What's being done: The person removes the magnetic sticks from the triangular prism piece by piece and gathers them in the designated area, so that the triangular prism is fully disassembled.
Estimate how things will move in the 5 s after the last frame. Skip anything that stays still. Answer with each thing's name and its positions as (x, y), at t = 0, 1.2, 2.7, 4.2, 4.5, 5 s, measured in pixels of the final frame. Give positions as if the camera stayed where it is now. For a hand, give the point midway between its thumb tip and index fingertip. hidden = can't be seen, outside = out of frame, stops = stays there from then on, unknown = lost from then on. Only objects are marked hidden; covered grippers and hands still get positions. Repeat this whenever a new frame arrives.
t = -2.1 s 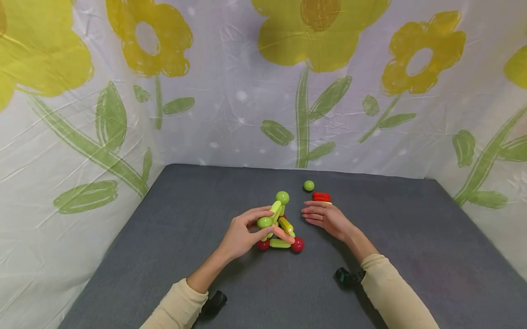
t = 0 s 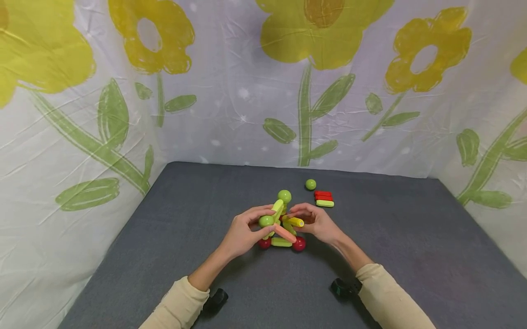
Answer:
long yellow magnetic stick: (293, 220) (300, 206) (306, 203) (327, 209) stops
right hand: (287, 218) (286, 206) (299, 199) (330, 205) stops

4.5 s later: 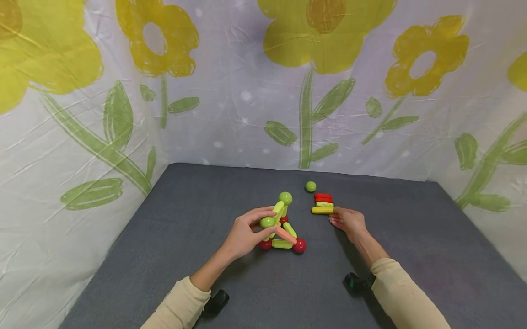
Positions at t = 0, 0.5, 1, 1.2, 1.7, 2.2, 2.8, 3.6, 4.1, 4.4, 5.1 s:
right hand: (327, 207) (329, 207) (332, 205) (331, 204) (317, 198) (293, 194) (278, 195) (277, 195) (277, 194) (277, 193) (280, 191)

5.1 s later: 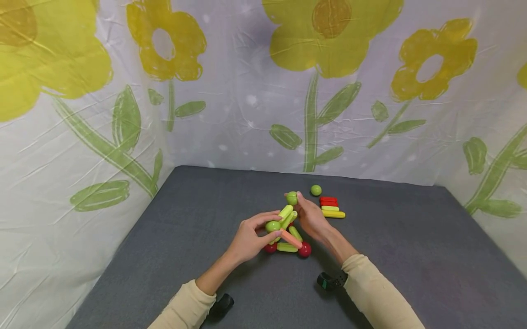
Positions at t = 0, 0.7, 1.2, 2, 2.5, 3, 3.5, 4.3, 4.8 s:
green magnetic ball: (292, 197) (307, 193) (325, 187) (337, 186) (336, 189) (329, 190) stops
right hand: (285, 194) (302, 188) (320, 183) (333, 182) (331, 184) (324, 186) (323, 186) (339, 181) (326, 187)

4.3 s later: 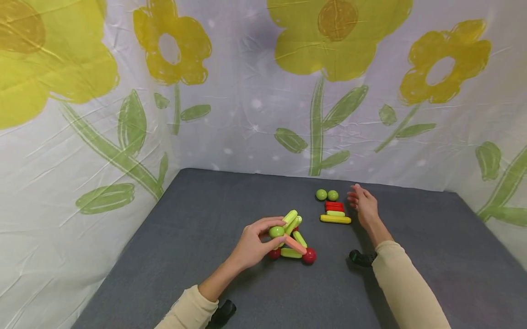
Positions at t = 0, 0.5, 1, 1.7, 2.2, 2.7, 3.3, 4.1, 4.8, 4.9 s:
short light-green magnetic stick: (289, 218) (289, 218) (289, 218) (289, 218) (289, 218) (289, 219) (297, 215) (337, 222) stops
right hand: (345, 185) (332, 192) (314, 206) (291, 212) (286, 213) (285, 212) (295, 208) (334, 215) (338, 221) (337, 221)

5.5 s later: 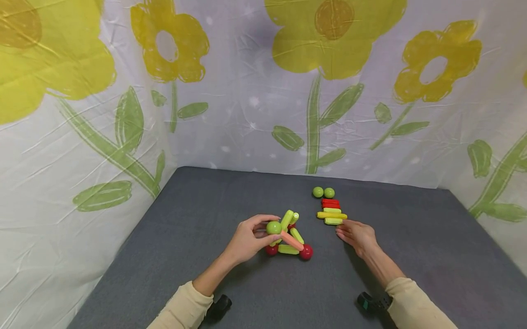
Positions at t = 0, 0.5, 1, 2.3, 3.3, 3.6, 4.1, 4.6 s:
short light-green magnetic stick: (295, 218) (295, 218) (295, 218) (295, 210) (302, 206) (303, 208) (310, 213) (323, 219)
right hand: (336, 220) (326, 211) (304, 211) (286, 209) (294, 202) (294, 203) (304, 206) (318, 211)

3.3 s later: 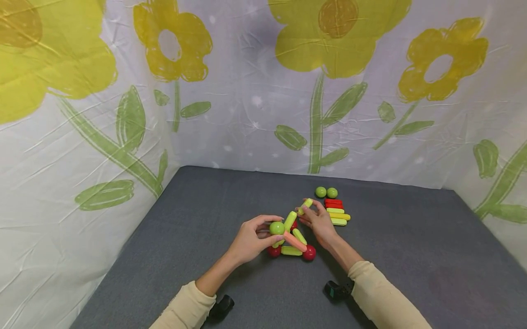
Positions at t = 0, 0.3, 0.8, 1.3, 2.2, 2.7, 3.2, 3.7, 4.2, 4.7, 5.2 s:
short light-green magnetic stick: (305, 207) (306, 208) (313, 213) (327, 220) (339, 227) stops
right hand: (296, 202) (297, 203) (307, 206) (321, 211) (335, 223) (338, 225) (341, 225) (332, 216) (303, 212) (282, 216) (281, 216)

